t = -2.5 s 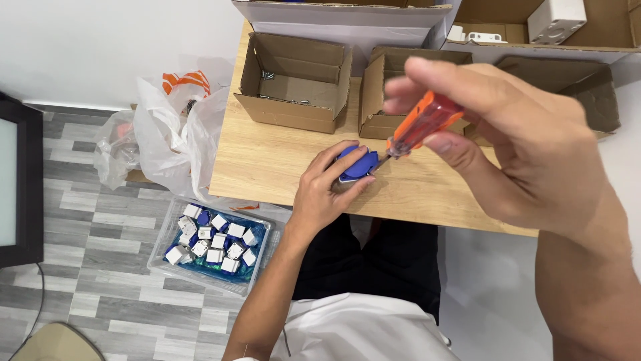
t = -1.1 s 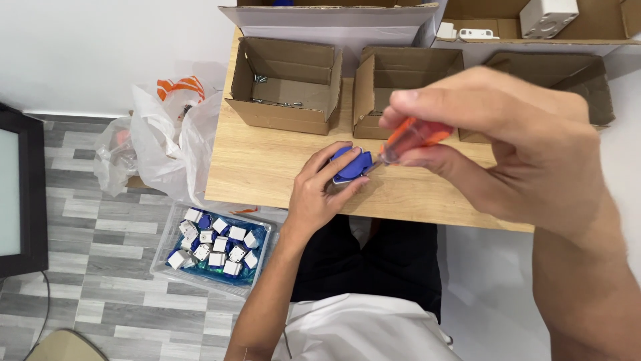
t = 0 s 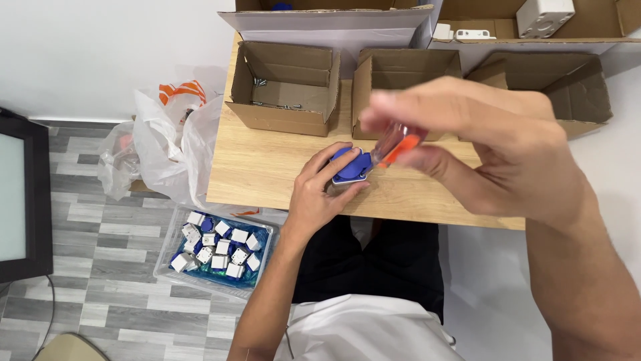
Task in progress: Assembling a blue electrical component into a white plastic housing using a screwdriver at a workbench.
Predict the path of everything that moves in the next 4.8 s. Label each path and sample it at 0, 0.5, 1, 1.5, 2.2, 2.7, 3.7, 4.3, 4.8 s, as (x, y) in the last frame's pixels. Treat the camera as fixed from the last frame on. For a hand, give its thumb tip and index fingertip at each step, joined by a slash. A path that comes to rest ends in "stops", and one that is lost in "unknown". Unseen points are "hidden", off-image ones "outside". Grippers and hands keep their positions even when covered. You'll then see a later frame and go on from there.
orange-handled screwdriver: (391, 148) (388, 145) (379, 133) (404, 148) (419, 130) (423, 123) (429, 138) (478, 216) (465, 186)
blue socket in white housing: (350, 166) (349, 166) (347, 165) (341, 163) (354, 163) (349, 164) (373, 164) (397, 147) (392, 144)
small silver screw: (363, 175) (361, 175) (349, 166) (349, 169) hidden hidden hidden hidden hidden
left hand: (367, 184)/(357, 150) (368, 183)/(358, 150) (366, 183)/(356, 151) (364, 184)/(352, 149) (370, 181)/(362, 149) (367, 182)/(360, 154) (385, 186)/(377, 155) (413, 173)/(405, 147) (404, 172)/(401, 147)
right hand: (400, 152)/(383, 100) (410, 149)/(374, 94) (406, 141)/(377, 88) (422, 197)/(414, 115) (389, 139)/(391, 111) (408, 173)/(388, 147) (415, 151)/(437, 106) (485, 194)/(483, 213) (477, 186)/(498, 208)

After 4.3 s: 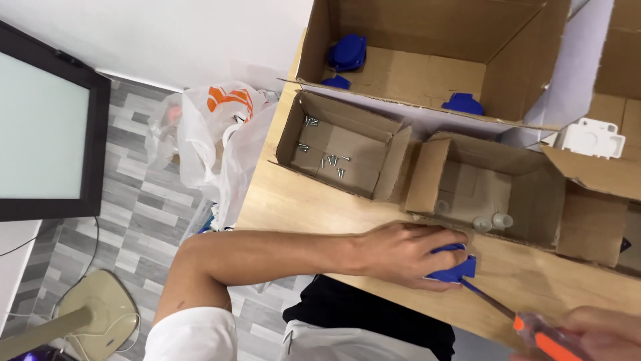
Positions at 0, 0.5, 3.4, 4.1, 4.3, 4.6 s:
orange-handled screwdriver: (523, 324) (521, 322) hidden hidden outside (603, 323)
blue socket in white housing: (451, 265) (446, 255) (453, 295) stops
small silver screw: hidden hidden (554, 139) (490, 250) (482, 263) (488, 296)
left hand: (462, 287)/(460, 256) (450, 277)/(455, 252) (570, 148)/outside (542, 253)/(586, 175) (536, 267)/(578, 178) (534, 283)/(582, 210)
right hand: (539, 301)/(529, 323) (537, 329)/outside unknown

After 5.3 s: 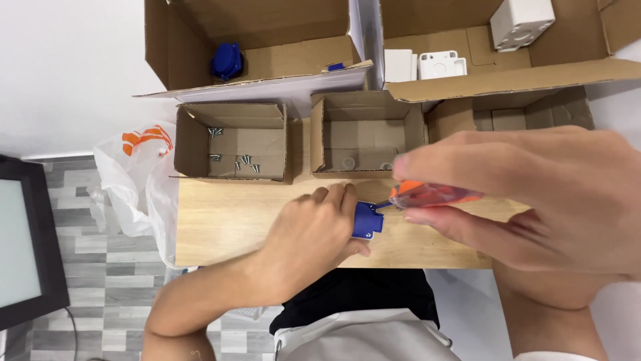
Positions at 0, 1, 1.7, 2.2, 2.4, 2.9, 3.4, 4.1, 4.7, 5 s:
orange-handled screwdriver: (413, 196) (391, 199) (436, 189) (433, 184) (413, 223) (425, 185) (401, 217) (395, 207) hidden hidden
blue socket in white housing: (364, 221) (358, 217) (354, 219) (356, 219) (355, 219) (353, 219) (355, 219) (355, 219) (354, 221) (345, 217)
left hand: (370, 255)/(344, 199) (376, 243)/(373, 200) (376, 241)/(373, 202) (375, 243)/(369, 202) (373, 242)/(373, 196) (374, 242)/(367, 203) (374, 243)/(368, 202) (374, 241)/(369, 201) (374, 243)/(365, 204) (371, 239)/(369, 200)
right hand: (421, 210)/(402, 172) (438, 172)/(393, 149) (412, 165)/(364, 149) (419, 171)/(367, 162) (436, 208)/(381, 203) (438, 187)/(382, 187) (422, 169)/(361, 175) (430, 173)/(365, 188) (444, 173)/(374, 192) (444, 189)/(373, 213)

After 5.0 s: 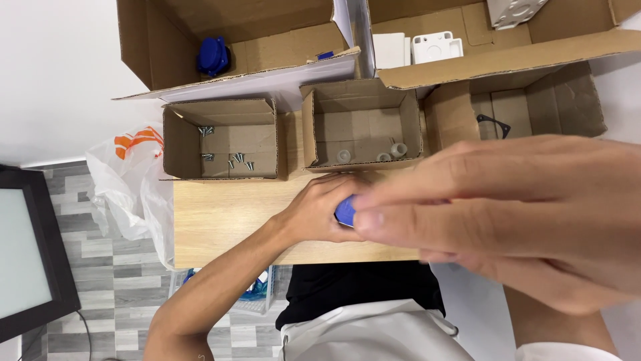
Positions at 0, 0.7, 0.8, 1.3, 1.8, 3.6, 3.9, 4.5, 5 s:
orange-handled screwdriver: hidden (399, 203) (398, 202) (404, 165) (407, 192) (510, 146) (566, 178) (500, 214) (474, 230)
blue socket in white housing: (347, 212) (357, 213) (356, 213) (353, 216) (347, 208) (361, 223) (351, 218) stops
small silver screw: hidden (373, 201) (372, 201) hidden hidden hidden hidden (366, 212) (366, 212)
left hand: (374, 232)/(371, 193) (379, 237)/(373, 197) (379, 235)/(372, 197) (370, 231)/(365, 190) (372, 232)/(357, 199) (378, 251)/(368, 204) (260, 157)/(246, 159) (231, 154)/(228, 152) (236, 157)/(245, 157)
right hand: (448, 182)/(372, 211) (435, 171)/(357, 207) (436, 169)/(357, 206) (444, 155)/(364, 198) (430, 192)/(359, 219) (536, 150)/(517, 134) (621, 228)/(610, 194) (480, 280)/(488, 242) (471, 299)/(474, 262)

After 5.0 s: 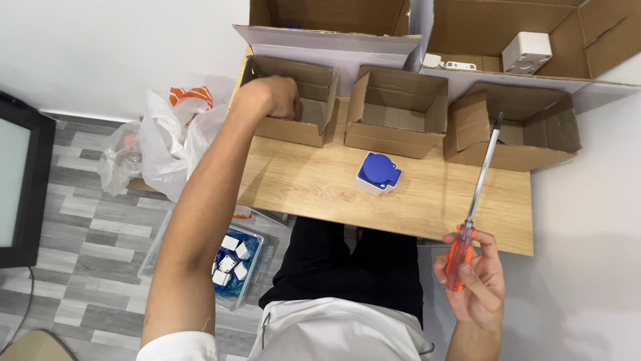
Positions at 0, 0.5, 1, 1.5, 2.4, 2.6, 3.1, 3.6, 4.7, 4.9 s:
orange-handled screwdriver: (474, 209) (420, 232) (388, 241) (381, 240) (374, 245) (374, 244) (373, 249) (389, 253) (543, 258) (537, 250)
small silver screw: (384, 186) (384, 186) (384, 186) (384, 186) (384, 186) (384, 186) (384, 186) (384, 186) (393, 175) (386, 170)
small silver screw: (394, 166) (394, 166) (394, 166) (394, 166) (394, 166) (394, 166) (394, 166) (394, 166) (368, 161) (364, 160)
small silver screw: hidden hidden (307, 177) (314, 180) (306, 197) (306, 197) (301, 204) (316, 208) (427, 227) (416, 223)
left hand: (287, 116)/(291, 121) (315, 141)/(322, 130) (309, 183)/(310, 168) (312, 183)/(314, 179) (305, 202)/(307, 196) (305, 203)/(307, 197) (301, 207)/(303, 202) (316, 210)/(318, 209) (398, 196)/(393, 164) (394, 208)/(390, 159)
right hand: (463, 267)/(469, 238) (436, 273)/(434, 248) (406, 267)/(412, 250) (398, 265)/(404, 249) (388, 268)/(394, 258) (387, 265)/(392, 257) (390, 265)/(391, 260) (418, 272)/(414, 265) outside/(616, 270) outside/(609, 251)

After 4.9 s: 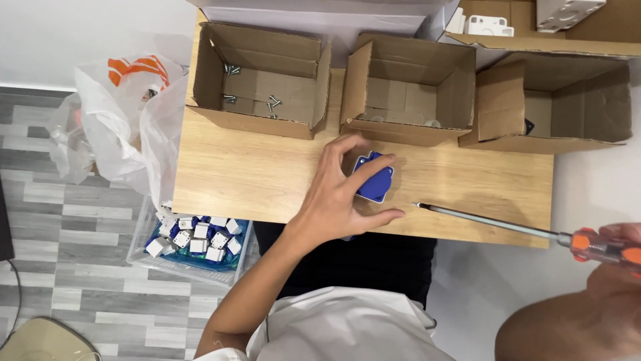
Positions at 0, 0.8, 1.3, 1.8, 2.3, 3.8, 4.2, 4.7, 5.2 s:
orange-handled screwdriver: (546, 235) (491, 217) (481, 225) (476, 208) (473, 213) (484, 204) (485, 207) (479, 210) (480, 204)
small silver screw: (416, 205) (386, 198) stops
right hand: outside/(625, 236) (599, 255)/(566, 197) (550, 284)/(548, 242) (535, 226)/(501, 186) (544, 243)/(498, 210) (569, 204)/(520, 189) (497, 249)/(550, 199) (489, 247)/(539, 197) (503, 235)/(529, 195)

